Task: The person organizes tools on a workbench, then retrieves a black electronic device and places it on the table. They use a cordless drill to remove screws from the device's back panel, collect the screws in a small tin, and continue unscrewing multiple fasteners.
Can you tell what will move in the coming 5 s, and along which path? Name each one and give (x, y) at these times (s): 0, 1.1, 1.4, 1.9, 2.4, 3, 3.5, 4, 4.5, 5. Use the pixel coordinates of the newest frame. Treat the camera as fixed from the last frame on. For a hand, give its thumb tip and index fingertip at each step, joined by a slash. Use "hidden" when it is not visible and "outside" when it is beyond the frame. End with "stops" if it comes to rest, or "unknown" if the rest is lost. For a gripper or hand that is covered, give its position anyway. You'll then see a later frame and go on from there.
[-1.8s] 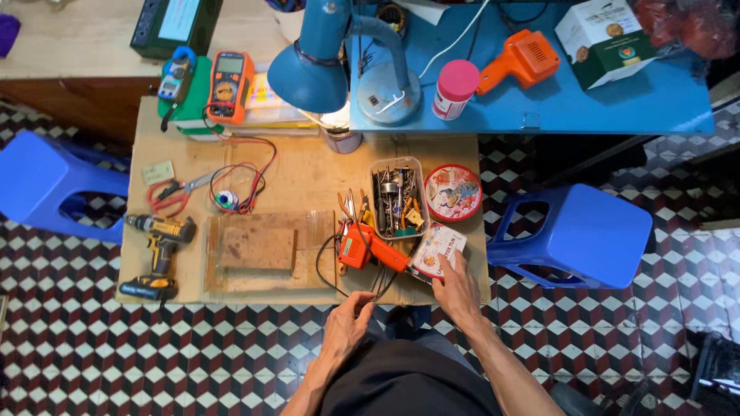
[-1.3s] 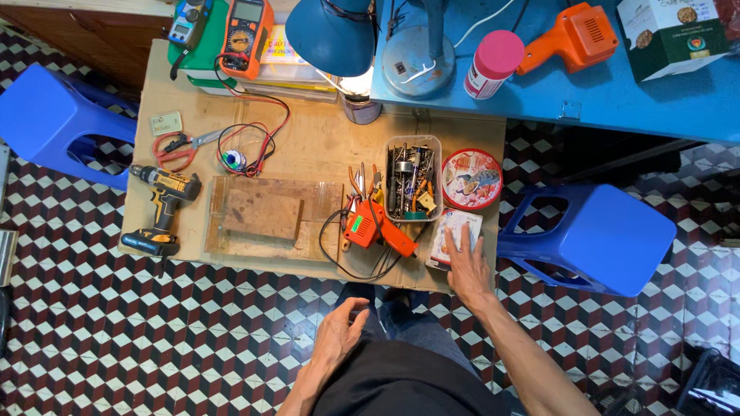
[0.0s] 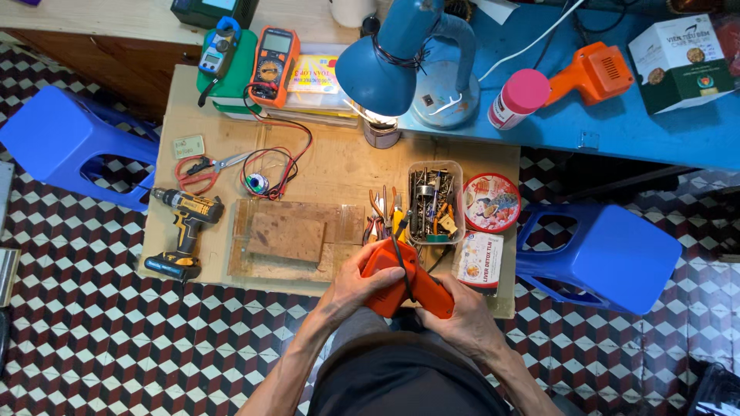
orange soldering gun with black cord: (395, 281) (322, 284) (358, 338) (320, 242) (290, 183) (308, 181) hidden hidden hidden hidden
left hand: (397, 273)/(396, 247) (302, 293)/(301, 262) (372, 362)/(368, 299) (313, 234)/(307, 234) (267, 171)/(275, 170) (305, 162)/(304, 159) unknown
right hand: (422, 316)/(429, 288) (426, 359)/(427, 386) (527, 252)/(501, 262) (596, 367)/(570, 347) (650, 282)/(641, 278) (571, 229)/(564, 215) (553, 346)/(573, 341) outside outside outside

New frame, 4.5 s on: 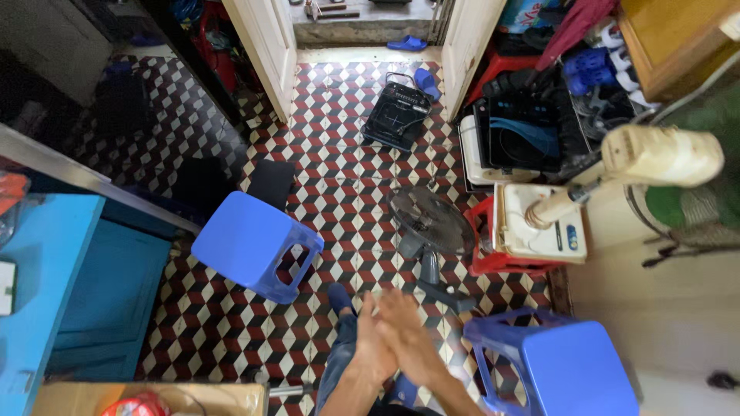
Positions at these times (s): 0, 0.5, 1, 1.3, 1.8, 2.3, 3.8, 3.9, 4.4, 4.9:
black induction cooktop: (397, 116) (397, 116) (397, 116) (397, 116) (397, 116) (387, 115) (392, 220) (380, 248) (340, 345) outside
left hand: (365, 295)/(397, 292) (258, 156)/(273, 163) (314, 75)/(314, 90) (334, 54)/(343, 73) (344, 83)/(344, 97) (363, 58)/(355, 72) (425, 151)/(422, 162) (423, 178)/(426, 190) (397, 328)/(397, 324) outside
right hand: (390, 327)/(388, 303) (402, 264)/(407, 263) (416, 159)/(419, 174) (403, 105)/(403, 120) (415, 83)/(414, 98) (410, 80)/(417, 95) (389, 209)/(383, 222) (357, 241)/(360, 245) (266, 376)/(286, 362) outside

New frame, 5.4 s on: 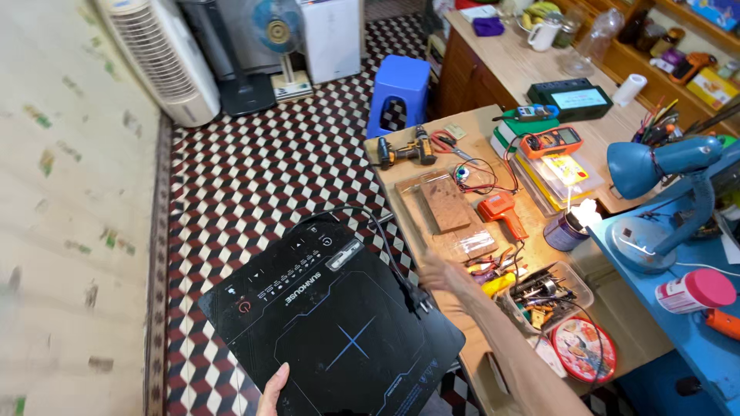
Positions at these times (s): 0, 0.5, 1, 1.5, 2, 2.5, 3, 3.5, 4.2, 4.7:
black induction cooktop: (335, 324) (343, 208) (366, 169) (404, 155) (426, 156) (454, 157) (471, 187) (457, 189) (437, 198) (440, 192)
small brown wooden block: (444, 203) (447, 225) (475, 177) (490, 169) stops
left hand: (289, 355)/(298, 338) (321, 237)/(323, 237) (338, 198)/(335, 201) (365, 172)/(360, 186) (408, 150)/(410, 159) (433, 167)/(449, 155) (440, 209)/(464, 200) (425, 222)/(444, 217) (425, 175)/(428, 179) (405, 203)/(416, 194)
right hand: (430, 256)/(424, 266) (432, 251)/(463, 225) (469, 198)/(494, 175) (455, 205)/(448, 215) (452, 243)/(447, 252) (433, 237)/(421, 228) (459, 250)/(460, 238) (425, 273)/(426, 264) (417, 271)/(408, 271) (422, 277)/(414, 276)

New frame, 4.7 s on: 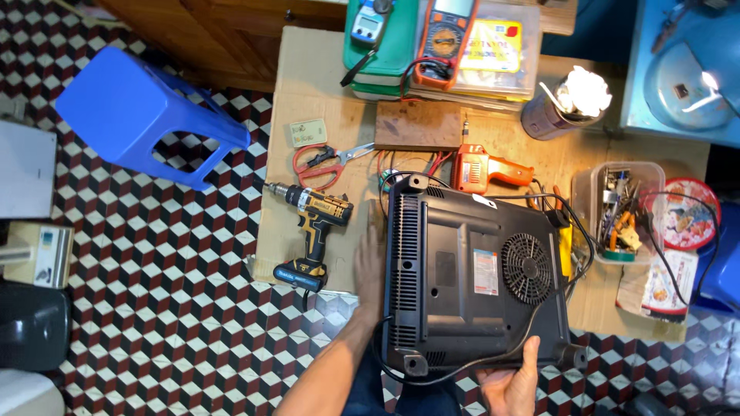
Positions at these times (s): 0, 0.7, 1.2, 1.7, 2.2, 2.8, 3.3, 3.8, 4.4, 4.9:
black induction cooktop: (476, 277) (472, 278) (470, 263) (465, 255) (477, 246) (526, 260) (505, 230) (450, 232) stops
left hand: (387, 259)/(382, 235) (320, 125)/(311, 114) (406, 244)/(370, 215) (405, 256)/(382, 245) (449, 273)/(445, 239) (504, 295)/(502, 269) (487, 280)/(488, 260) (647, 349)/(652, 358) outside outside
right hand: (537, 341)/(506, 326) (510, 337)/(479, 319) (499, 316)/(463, 305) (497, 308)/(461, 313) (532, 355)/(519, 360) outside outside outside (623, 409)/(620, 396) (569, 398)/(566, 384)

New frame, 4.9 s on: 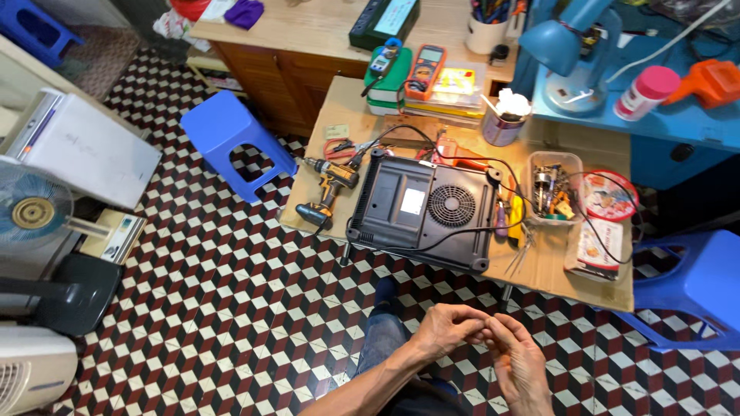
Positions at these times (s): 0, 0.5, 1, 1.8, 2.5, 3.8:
yellow and black cordless drill: (330, 186) (319, 188) (326, 204) (441, 190) (554, 232) (532, 276)
left hand: (480, 320)/(488, 320) (335, 218)/(325, 212) (330, 232)/(318, 228) (429, 247)/(425, 227) (457, 209)/(458, 192) (431, 226)/(429, 209)
right hand: (498, 323)/(498, 317) (432, 284)/(431, 287) (400, 269)/(399, 274) (416, 212)/(425, 202) (527, 252)/(534, 253) (508, 304)/(511, 285)

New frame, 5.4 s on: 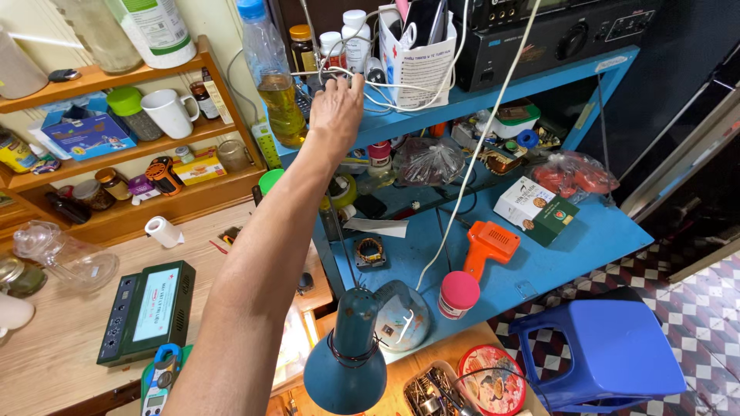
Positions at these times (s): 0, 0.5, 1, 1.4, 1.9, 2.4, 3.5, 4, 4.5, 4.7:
small black and gold flashlight: hidden hidden (387, 205) outside outside outside outside outside outside outside
left hand: (346, 113)/(350, 88) (341, 112)/(343, 99) (367, 230)/(362, 217) outside outside outside outside outside outside outside

